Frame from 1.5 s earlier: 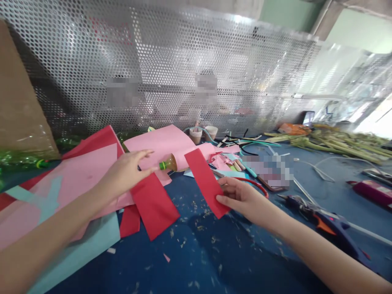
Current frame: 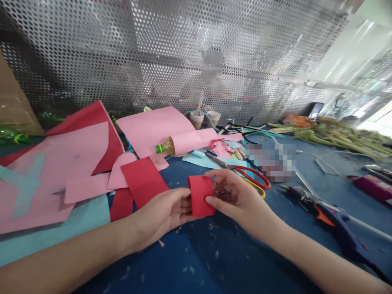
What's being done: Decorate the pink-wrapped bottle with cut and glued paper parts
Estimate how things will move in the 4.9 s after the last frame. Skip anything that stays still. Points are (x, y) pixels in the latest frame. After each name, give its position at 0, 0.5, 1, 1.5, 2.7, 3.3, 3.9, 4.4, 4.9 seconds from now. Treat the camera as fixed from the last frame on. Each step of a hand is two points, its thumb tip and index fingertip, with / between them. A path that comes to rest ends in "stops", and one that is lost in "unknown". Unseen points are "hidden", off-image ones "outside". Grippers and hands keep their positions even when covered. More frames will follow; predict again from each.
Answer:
wide red paper piece: (145, 181) (145, 181) (145, 181) (145, 181) (145, 181) (150, 204) (160, 188) (184, 233) (196, 232)
narrow red paper strip: (202, 196) (202, 197) (201, 199) (204, 201) (210, 221) (215, 195) (202, 166) stops
left hand: (196, 190)/(208, 194) (203, 208)/(208, 199) (203, 212)/(214, 200) (209, 209)/(214, 205) (211, 232)/(207, 233) (168, 187)/(179, 175) (162, 181)/(162, 180) (194, 193)/(193, 185) (192, 191)/(190, 182)
right hand: (208, 199)/(205, 179) (209, 203)/(203, 182) (210, 203)/(201, 182) (208, 199)/(206, 173) (208, 193)/(208, 199) (217, 174)/(218, 173) (215, 186)/(210, 173) (205, 195)/(201, 188) (209, 192)/(205, 187)

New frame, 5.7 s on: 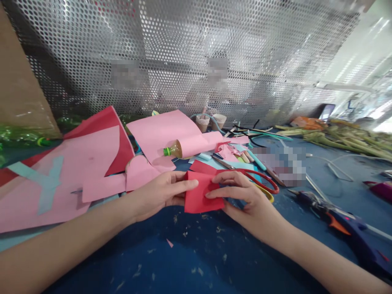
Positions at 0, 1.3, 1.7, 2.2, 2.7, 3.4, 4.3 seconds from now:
wide red paper piece: (203, 193) (204, 190) (203, 194) (202, 194) (202, 195) (214, 218) (209, 185)
left hand: (200, 179)/(207, 180) (202, 190)/(206, 173) (197, 180)/(200, 177) (197, 179)/(199, 178) (197, 180)/(197, 184) (207, 194)/(209, 197) (196, 186)/(196, 170)
right hand: (222, 198)/(206, 199) (218, 196)/(214, 190) (217, 197)/(221, 188) (218, 196)/(222, 188) (216, 195)/(218, 183) (215, 188)/(217, 200) (221, 182)/(220, 181)

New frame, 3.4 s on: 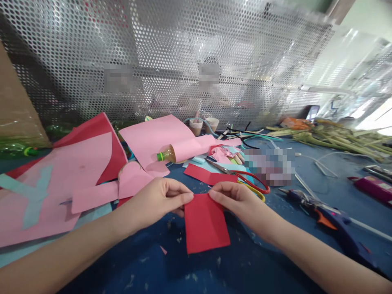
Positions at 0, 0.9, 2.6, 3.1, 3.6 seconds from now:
wide red paper piece: (206, 223) (201, 190) (168, 149) (171, 155) (171, 155)
scissors with red and yellow handles: (244, 180) (244, 180) hidden (219, 201) hidden
left hand: (199, 198)/(202, 201) (189, 191)/(189, 175) (172, 157)/(167, 152) (172, 159)/(172, 152) (174, 160)/(174, 153)
right hand: (207, 193)/(210, 204) (213, 185)/(213, 184) unknown

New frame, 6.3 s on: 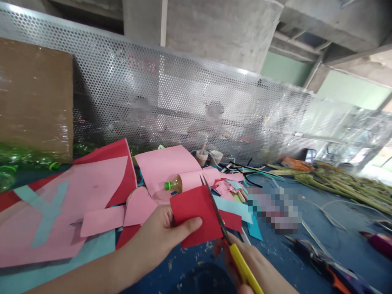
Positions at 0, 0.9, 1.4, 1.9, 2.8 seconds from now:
wide red paper piece: (196, 216) (161, 186) (167, 189) (170, 191) (169, 192)
narrow red paper strip: (230, 220) (230, 220) (206, 205) (229, 205) (230, 173)
scissors with red and yellow handles: (229, 242) (207, 270) stops
light blue paper strip: (233, 207) (233, 207) (233, 207) (211, 202) (214, 160)
left hand: (205, 220)/(210, 218) (173, 186)/(173, 185) (175, 192)/(175, 197) (177, 195)/(177, 201) (177, 195)/(176, 201)
right hand: (238, 275)/(218, 260) outside/(218, 279) (204, 215)/(213, 202) (215, 203)/(218, 199) (220, 168)/(222, 165)

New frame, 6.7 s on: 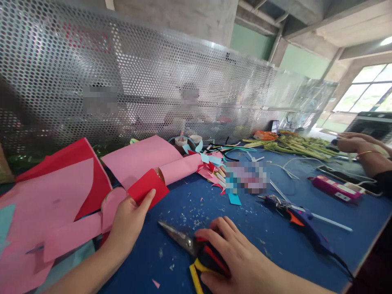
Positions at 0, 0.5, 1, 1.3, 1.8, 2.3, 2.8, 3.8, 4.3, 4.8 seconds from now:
wide red paper piece: hidden (148, 188) (155, 190) (171, 213) (183, 201) (178, 207) (182, 207) (175, 206) stops
scissors with red and yellow handles: (199, 252) (258, 210) (248, 214) (252, 216) stops
right hand: (207, 278)/(194, 239) (258, 222)/(253, 211) (233, 208)/(228, 198) (179, 216)/(183, 201) (192, 197)/(188, 197) (199, 197)/(188, 210) (195, 204)/(190, 188) (192, 203)/(197, 200) (196, 210)/(186, 211) (189, 221)/(183, 217)

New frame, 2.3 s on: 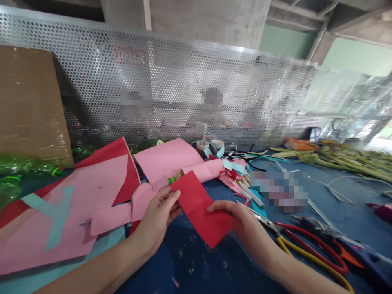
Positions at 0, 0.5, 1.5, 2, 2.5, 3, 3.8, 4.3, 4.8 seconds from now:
wide red paper piece: (201, 208) (204, 209) (198, 206) (196, 210) (196, 208) (200, 217) (203, 204) (202, 206) (200, 200)
left hand: (186, 190)/(187, 189) (192, 195)/(190, 188) (198, 200)/(201, 197) (196, 199)/(198, 199) (202, 208)/(202, 204) (204, 210)/(205, 207) (214, 222)/(214, 211) (215, 229)/(213, 217) (216, 222)/(214, 214)
right hand: (223, 202)/(210, 213) (218, 209)/(213, 191) (217, 206)/(219, 205) (219, 215)/(209, 213) (211, 225)/(205, 219) (214, 218)/(209, 210) (215, 207)/(216, 208) (215, 207)/(217, 213) (213, 208)/(215, 219)

